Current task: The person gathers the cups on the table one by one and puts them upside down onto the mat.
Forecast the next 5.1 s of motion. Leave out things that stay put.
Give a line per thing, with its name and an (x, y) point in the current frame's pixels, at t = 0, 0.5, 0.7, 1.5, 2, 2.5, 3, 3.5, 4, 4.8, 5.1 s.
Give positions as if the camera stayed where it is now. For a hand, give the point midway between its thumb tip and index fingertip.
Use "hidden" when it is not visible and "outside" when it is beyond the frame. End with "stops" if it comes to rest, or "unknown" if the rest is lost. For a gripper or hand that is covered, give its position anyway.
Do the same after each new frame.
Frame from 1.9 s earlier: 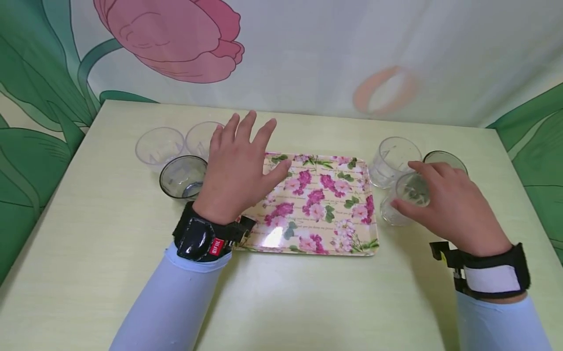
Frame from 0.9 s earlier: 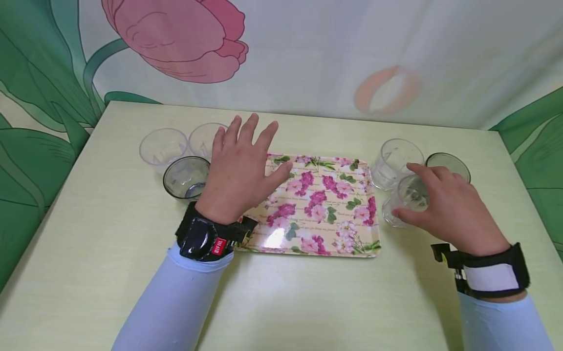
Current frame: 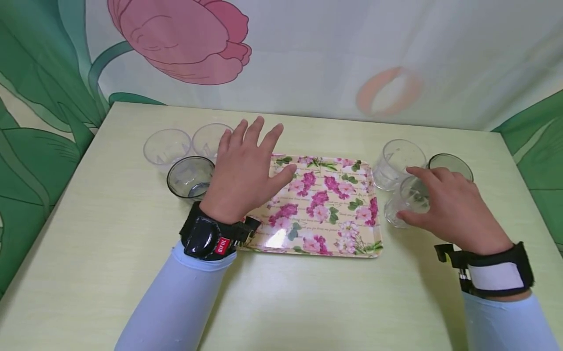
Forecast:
clear faceted cup: (408, 202) (408, 202) (407, 202) (408, 196) (402, 191) (394, 183) (385, 179) (376, 176) (370, 173) (357, 170) (351, 169)
right hand: (384, 192) (384, 193) (385, 193) (384, 190) (379, 186) (375, 181) (367, 176) (359, 174) (354, 173) (343, 169) (338, 169)

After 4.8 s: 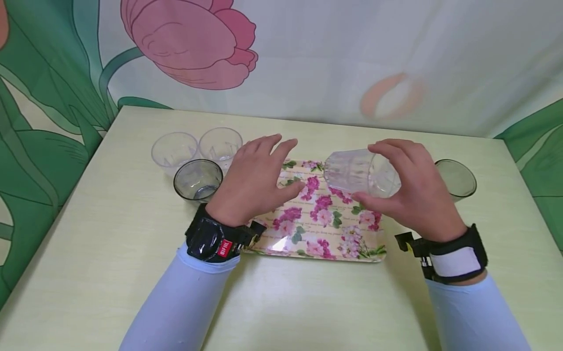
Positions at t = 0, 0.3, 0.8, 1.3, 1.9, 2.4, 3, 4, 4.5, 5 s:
clear faceted cup: (362, 174) (356, 172) (349, 173) (340, 175) (332, 177) (327, 175) (327, 175) (327, 176) (322, 179) (317, 179)
left hand: (291, 165) (292, 166) (298, 170) (302, 173) (303, 175) (299, 175) (299, 174) (301, 176) stops
right hand: (347, 173) (342, 172) (338, 172) (332, 175) (328, 176) (326, 177) (329, 177) (328, 178) (325, 181) (322, 182)

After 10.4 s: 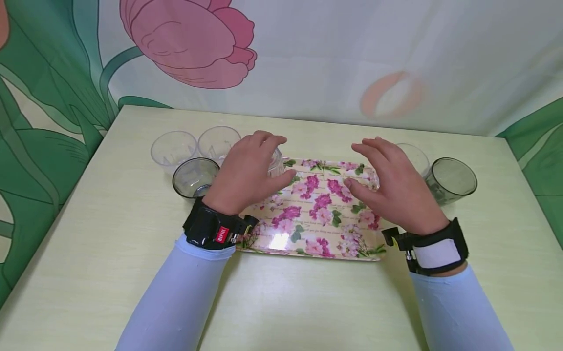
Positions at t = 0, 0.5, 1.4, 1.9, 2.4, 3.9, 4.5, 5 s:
left hand: (283, 158) (294, 162) (300, 165) stops

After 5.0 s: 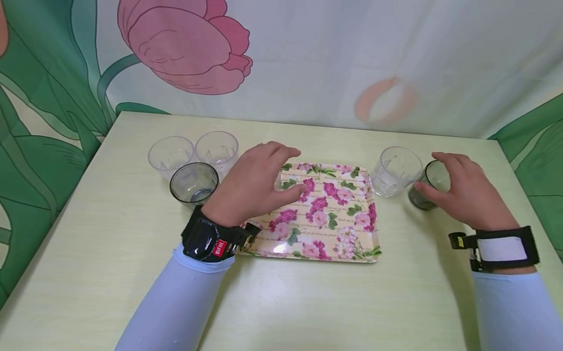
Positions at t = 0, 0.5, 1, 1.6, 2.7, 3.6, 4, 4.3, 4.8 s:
smoky gray cup: (435, 184) (435, 184) (434, 185) (434, 185) (448, 186) (465, 174) (463, 170) (458, 167) (439, 166)
right hand: (402, 171) (401, 171) (402, 172) (403, 172) (416, 172) (434, 160) (435, 156) (430, 155) (415, 155)

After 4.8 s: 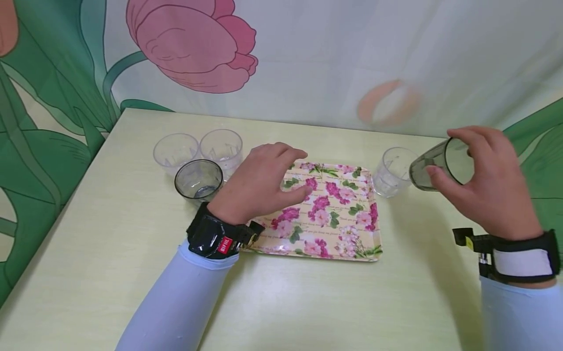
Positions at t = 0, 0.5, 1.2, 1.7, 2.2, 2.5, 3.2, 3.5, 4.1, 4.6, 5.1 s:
smoky gray cup: (442, 165) (416, 164) (390, 164) (380, 167) (369, 172) (363, 174) (352, 178) (348, 181) (341, 183) (339, 183) (336, 180)
left hand: (299, 174) (299, 173) (299, 173) (300, 173) (302, 175) (304, 177) (308, 183) (309, 183) (312, 188) (312, 187) (308, 186)
right hand: (417, 155) (393, 156) (369, 155) (360, 159) (350, 162) (346, 164) (339, 167) (335, 171) (332, 174) stops

